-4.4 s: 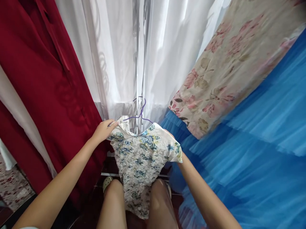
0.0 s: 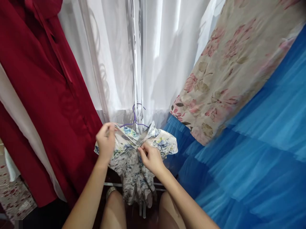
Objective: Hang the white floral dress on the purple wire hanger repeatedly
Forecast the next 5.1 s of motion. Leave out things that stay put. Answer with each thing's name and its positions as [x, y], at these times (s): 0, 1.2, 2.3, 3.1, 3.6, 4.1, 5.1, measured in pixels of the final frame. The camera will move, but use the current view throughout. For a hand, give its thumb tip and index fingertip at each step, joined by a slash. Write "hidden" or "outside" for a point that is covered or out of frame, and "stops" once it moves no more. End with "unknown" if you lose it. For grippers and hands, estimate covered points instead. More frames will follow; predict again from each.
white dress with blue floral print: [134, 159] [159, 215] [135, 158] [135, 168] [82, 218] [135, 167] [138, 167]
purple wire hanger: [136, 125] [136, 125] [132, 125] [122, 121] [115, 164] [147, 120] [142, 128]
left hand: [113, 128]/[115, 127] [147, 214]/[150, 209] [107, 129]/[109, 127] [115, 127]/[117, 125] [134, 138]/[134, 148] [109, 146]/[122, 142] [121, 177]/[120, 172]
right hand: [140, 149]/[141, 154] [157, 206]/[159, 205] [149, 134]/[146, 131] [157, 130]/[157, 140] [149, 180]/[148, 145] [167, 147]/[168, 124] [151, 183]/[150, 191]

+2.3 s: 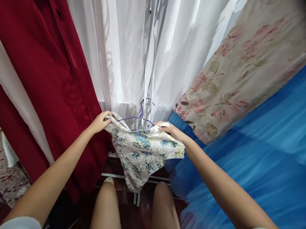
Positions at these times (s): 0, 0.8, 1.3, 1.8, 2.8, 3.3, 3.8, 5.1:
white dress with blue floral print: [141, 151] [143, 160] [94, 203] [143, 159] [142, 160] [142, 164] [137, 164] [143, 154]
purple wire hanger: [142, 119] [131, 114] [126, 155] [158, 115] [152, 122] stops
left hand: [113, 121]/[115, 119] [122, 120]/[123, 118] [144, 131]/[141, 141] [117, 137]/[129, 135] [126, 168]/[124, 163] [132, 176]/[132, 169] unknown
right hand: [157, 129]/[154, 126] [171, 126]/[168, 136] [155, 172]/[158, 140] [175, 143]/[178, 120] [154, 175]/[153, 182] [150, 173]/[149, 180] [150, 175]/[149, 179] [155, 132]/[154, 136]

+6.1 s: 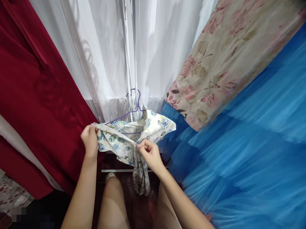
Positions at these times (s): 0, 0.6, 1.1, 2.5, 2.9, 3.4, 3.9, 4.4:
white dress with blue floral print: [135, 143] [152, 160] [148, 191] [140, 149] [138, 159] [137, 157] [140, 154] [140, 155]
left hand: [96, 125]/[99, 128] [139, 148]/[141, 151] [133, 180]/[137, 181] [114, 127]/[115, 127] [107, 129]/[106, 133] [102, 131]/[104, 130] [107, 130]/[108, 129] [104, 122]/[107, 122]
right hand: [138, 145]/[143, 151] [160, 161]/[161, 158] [144, 172]/[143, 173] [165, 122]/[169, 112] [165, 128]/[170, 116] [163, 134]/[171, 120] [166, 132]/[173, 119] [165, 132]/[171, 127]

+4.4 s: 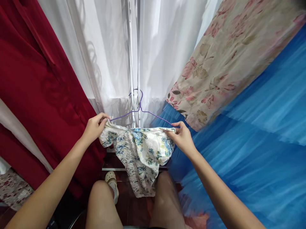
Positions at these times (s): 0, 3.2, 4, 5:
white dress with blue floral print: [141, 153] [119, 155] [131, 149] [127, 145]
purple wire hanger: [140, 116] [130, 117] stops
right hand: [166, 131]/[172, 126] [137, 167]/[137, 168] [137, 163]/[134, 171] [134, 137]/[134, 144]

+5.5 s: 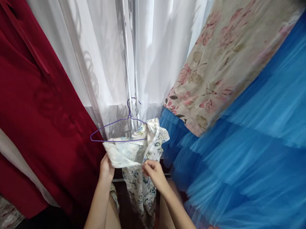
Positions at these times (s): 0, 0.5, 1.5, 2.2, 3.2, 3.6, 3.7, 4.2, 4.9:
white dress with blue floral print: [139, 162] [146, 209] [135, 176] [137, 159] [83, 199] [132, 175] [136, 166] [132, 163] [138, 164]
purple wire hanger: [128, 128] [128, 128] [127, 127] [129, 122] [103, 158] [147, 132] [145, 116] [138, 124] [138, 124]
right hand: [143, 165]/[144, 173] [145, 194]/[142, 183] [149, 131]/[146, 128] [158, 134]/[154, 134] [142, 171]/[140, 141] [170, 159]/[168, 141] [168, 143]/[167, 128] [159, 172]/[156, 165] [148, 183]/[151, 194]

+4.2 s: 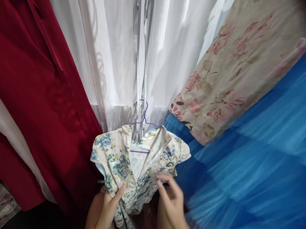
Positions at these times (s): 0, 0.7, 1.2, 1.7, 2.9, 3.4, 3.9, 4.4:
white dress with blue floral print: [134, 165] [139, 167] [144, 155] [139, 156] [142, 153] [158, 168] [155, 206] [147, 214]
left hand: [125, 185]/[124, 177] [123, 190]/[112, 181] [149, 201]/[152, 205] [142, 172]/[143, 170] [98, 134]/[97, 137] [133, 156]/[135, 155] [161, 181]/[162, 175] [128, 207]/[124, 204]
right hand: [161, 178]/[159, 170] [149, 188]/[152, 200] [153, 172]/[152, 180] [149, 146]/[147, 152] [142, 161]/[147, 170] [170, 177]/[176, 188] [173, 181]/[153, 185] [171, 213]/[163, 201]

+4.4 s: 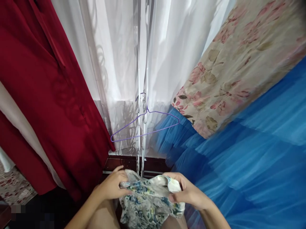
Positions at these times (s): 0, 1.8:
white dress with blue floral print: [148, 200] [157, 173]
left hand: [131, 194]/[128, 192] [134, 198]/[137, 174]
right hand: [171, 199]/[164, 189] [166, 138]/[164, 138]

